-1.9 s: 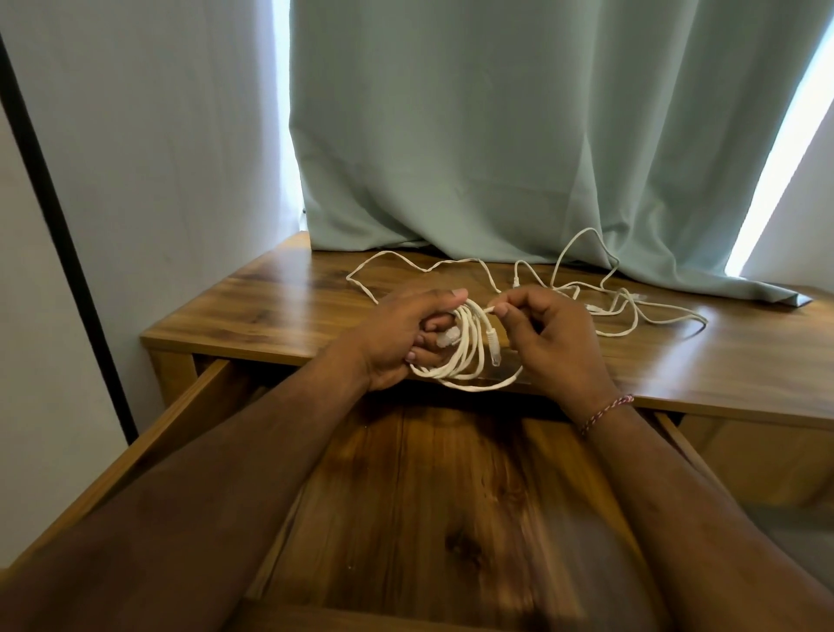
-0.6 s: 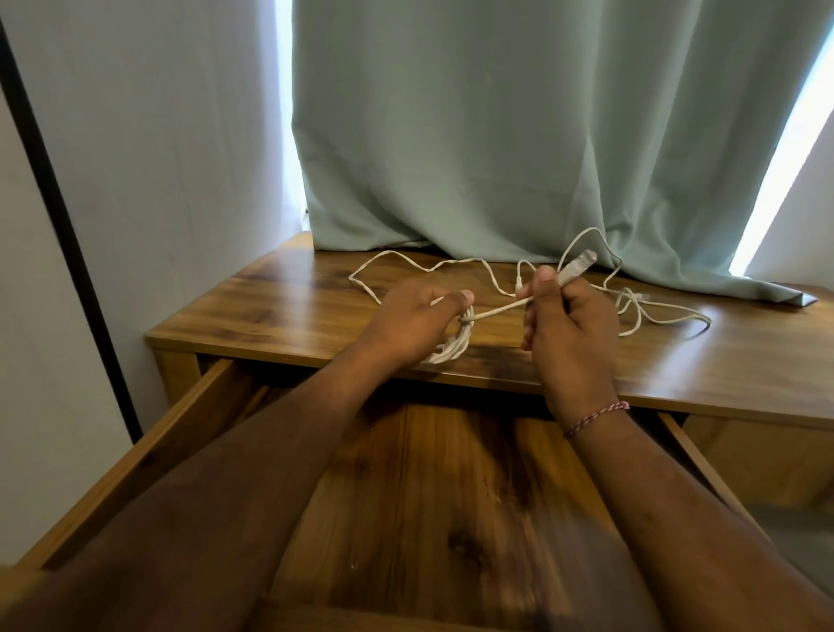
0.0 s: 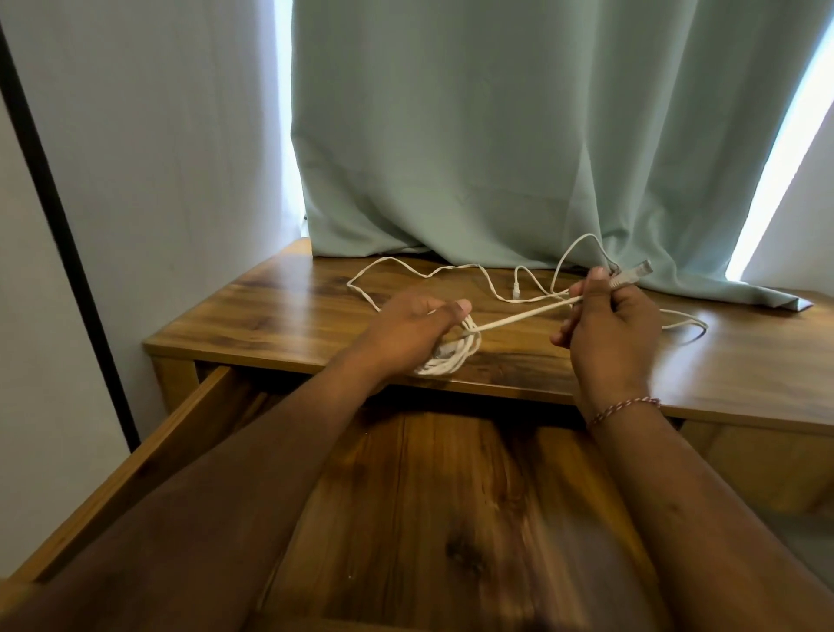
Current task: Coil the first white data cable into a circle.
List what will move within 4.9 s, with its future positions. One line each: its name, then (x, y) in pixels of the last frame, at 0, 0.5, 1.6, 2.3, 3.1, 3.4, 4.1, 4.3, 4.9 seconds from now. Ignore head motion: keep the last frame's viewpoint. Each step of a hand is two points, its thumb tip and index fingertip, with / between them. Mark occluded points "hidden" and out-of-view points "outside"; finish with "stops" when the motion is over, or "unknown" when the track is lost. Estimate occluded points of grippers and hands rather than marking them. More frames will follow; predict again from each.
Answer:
white data cable: (461, 344) (484, 360) (462, 351) (472, 352) (460, 322) (484, 358) (476, 351) (480, 342) (484, 342)
left hand: (468, 301)/(451, 346) (494, 314)/(480, 354) (451, 314)/(447, 333) (475, 304)/(491, 332) (455, 286)/(454, 315) (486, 326)/(473, 356) (481, 318)/(474, 310) (472, 312)/(467, 301) (468, 315)/(484, 301)
right hand: (603, 266)/(571, 289) (511, 327)/(506, 327) (479, 334)/(478, 301) (482, 318)/(486, 307) (574, 262)/(574, 262) (567, 305)/(550, 297) (497, 343)/(477, 331) (506, 332)/(498, 312) (499, 329)/(507, 309)

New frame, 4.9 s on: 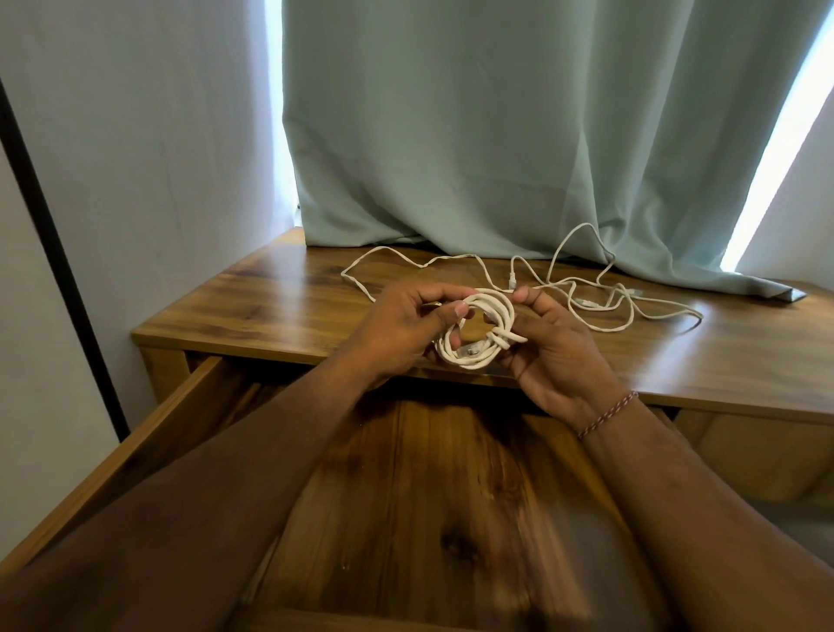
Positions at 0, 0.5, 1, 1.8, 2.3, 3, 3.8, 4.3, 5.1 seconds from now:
white data cable: (480, 331) (471, 334) (470, 341) (458, 339) (456, 336) (448, 337) (462, 329) (480, 327) (485, 337)
left hand: (464, 304)/(480, 289) (456, 315)/(466, 307) (466, 301)/(469, 307) (454, 284)/(458, 306) (450, 281)/(450, 302) (439, 279)/(441, 302) (446, 276)/(465, 305) (476, 289)/(468, 273) (478, 306)/(483, 312)
right hand: (495, 318)/(503, 297) (487, 319)/(495, 300) (480, 321)/(489, 303) (465, 324)/(476, 299) (481, 319)/(472, 294) (469, 325)/(465, 309) (488, 300)/(486, 279) (490, 311)/(486, 295) (539, 291)/(520, 289)

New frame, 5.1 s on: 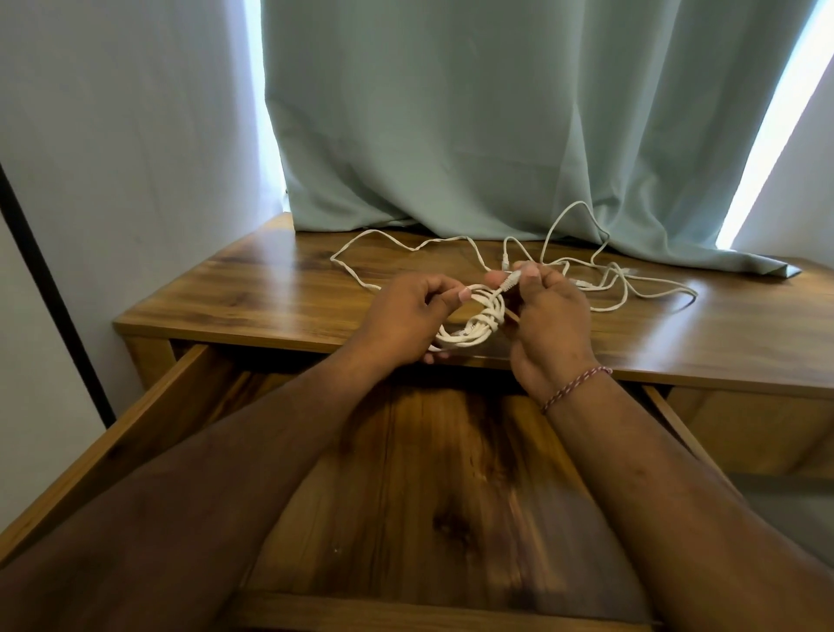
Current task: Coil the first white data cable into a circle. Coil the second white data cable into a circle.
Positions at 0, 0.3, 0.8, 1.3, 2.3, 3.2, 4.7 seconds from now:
white data cable: (474, 317) (498, 316) (491, 316) (580, 319) stops
white data cable: (425, 242) (425, 242) (425, 242) (425, 242) (388, 261) (391, 251) (383, 271)
left hand: (467, 286)/(473, 292) (477, 291)/(484, 305) (461, 298)/(470, 302) (475, 322)/(482, 315) (434, 350)/(432, 337) (361, 249)/(368, 254) (439, 332)/(436, 344)
right hand: (529, 269)/(511, 267) (562, 259)/(549, 255) (506, 314)/(507, 300) (603, 310)/(613, 327) (453, 338)/(434, 316) (476, 298)/(474, 287) (424, 350)/(380, 352)

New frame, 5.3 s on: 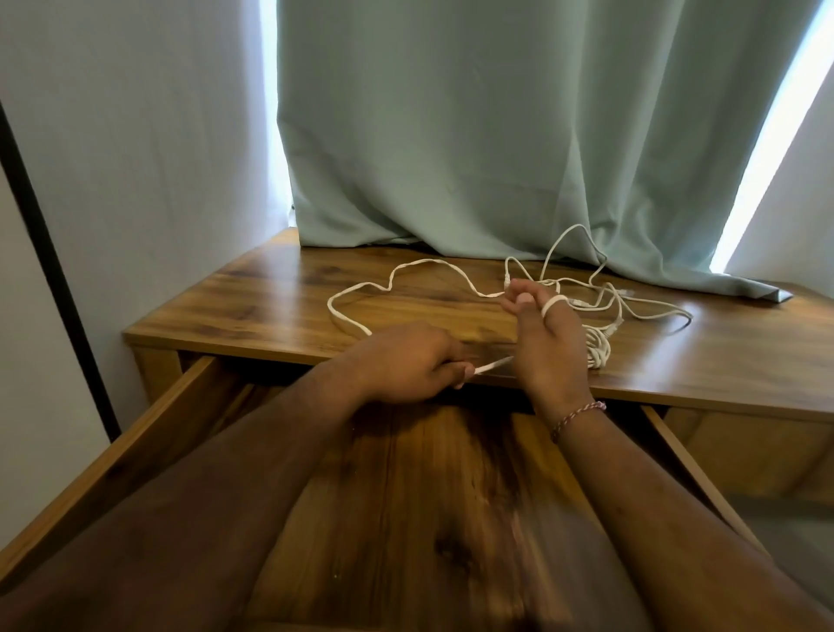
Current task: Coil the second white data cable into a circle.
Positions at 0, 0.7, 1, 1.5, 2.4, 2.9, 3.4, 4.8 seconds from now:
white data cable: (489, 366) (482, 344) (479, 355) (494, 340) (520, 309) (466, 340) (459, 363) (495, 345)
left hand: (471, 366)/(460, 382) (459, 320)/(457, 321) (460, 324)/(460, 321) (444, 336)/(463, 346) (471, 355)/(458, 352) (450, 335)/(452, 326) (438, 341)/(439, 340) (441, 344)/(447, 360)
right hand: (529, 293)/(509, 290) (462, 335)/(450, 385) (463, 375)/(444, 403) (467, 340)/(444, 335) (496, 297)/(494, 326) (454, 315)/(449, 383) (435, 371)/(444, 416) (488, 295)/(458, 301)

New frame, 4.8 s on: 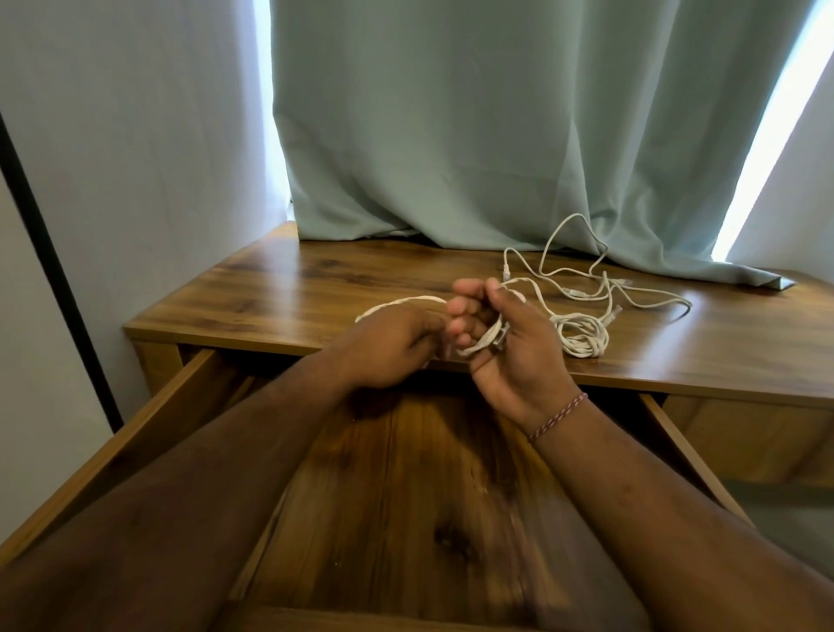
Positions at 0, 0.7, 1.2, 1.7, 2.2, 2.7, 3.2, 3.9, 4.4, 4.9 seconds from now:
white data cable: (491, 334) (486, 311) (472, 333) (451, 356) (451, 335) (491, 329) (499, 312) (484, 317) (486, 330) (490, 310)
left hand: (438, 335)/(445, 350) (456, 351)/(447, 352) (450, 331)/(433, 323) (420, 364)/(388, 358) (419, 311)/(363, 296) (451, 297)/(389, 327) (480, 344)/(457, 347) (467, 326)/(429, 318) (450, 313)/(437, 316) (428, 307)/(417, 334)
right hand: (484, 284)/(454, 290) (463, 319)/(453, 303) (453, 329)/(439, 371) (428, 367)/(454, 389) (432, 334)/(439, 378) (468, 310)/(459, 351) (499, 281)/(477, 282) (469, 318)/(476, 355) (458, 330)/(463, 374) (508, 274)/(509, 313)

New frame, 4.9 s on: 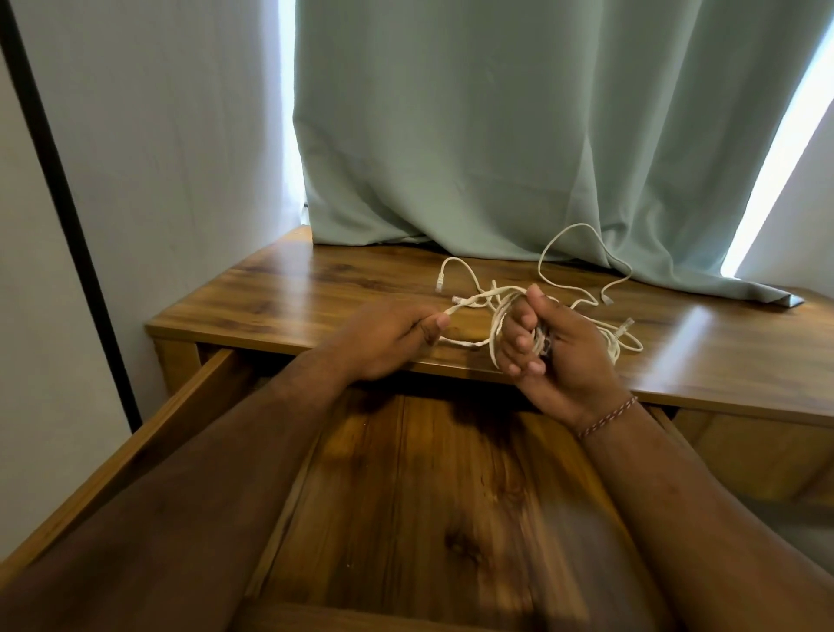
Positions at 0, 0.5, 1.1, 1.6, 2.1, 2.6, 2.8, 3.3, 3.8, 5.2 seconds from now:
white data cable: (507, 319) (542, 306) (473, 348) (485, 344) (483, 345) (494, 344) (496, 343) (504, 332) (522, 327) (492, 332)
left hand: (446, 314)/(433, 340) (494, 372)/(493, 362) (448, 326)/(446, 326) (399, 330)/(389, 297) (388, 276)/(416, 292) (373, 304)/(407, 305) (373, 312)/(397, 310) (454, 307)/(451, 328) (483, 360)/(478, 367) (405, 321)/(413, 263)
right hand: (526, 285)/(527, 323) (521, 295)/(506, 290) (448, 357)/(473, 386) (462, 347)/(484, 377) (464, 349)/(479, 383) (475, 343)/(489, 376) (479, 340)/(493, 372) (481, 329)/(490, 370) (544, 276)/(527, 295) (471, 345)/(497, 365)

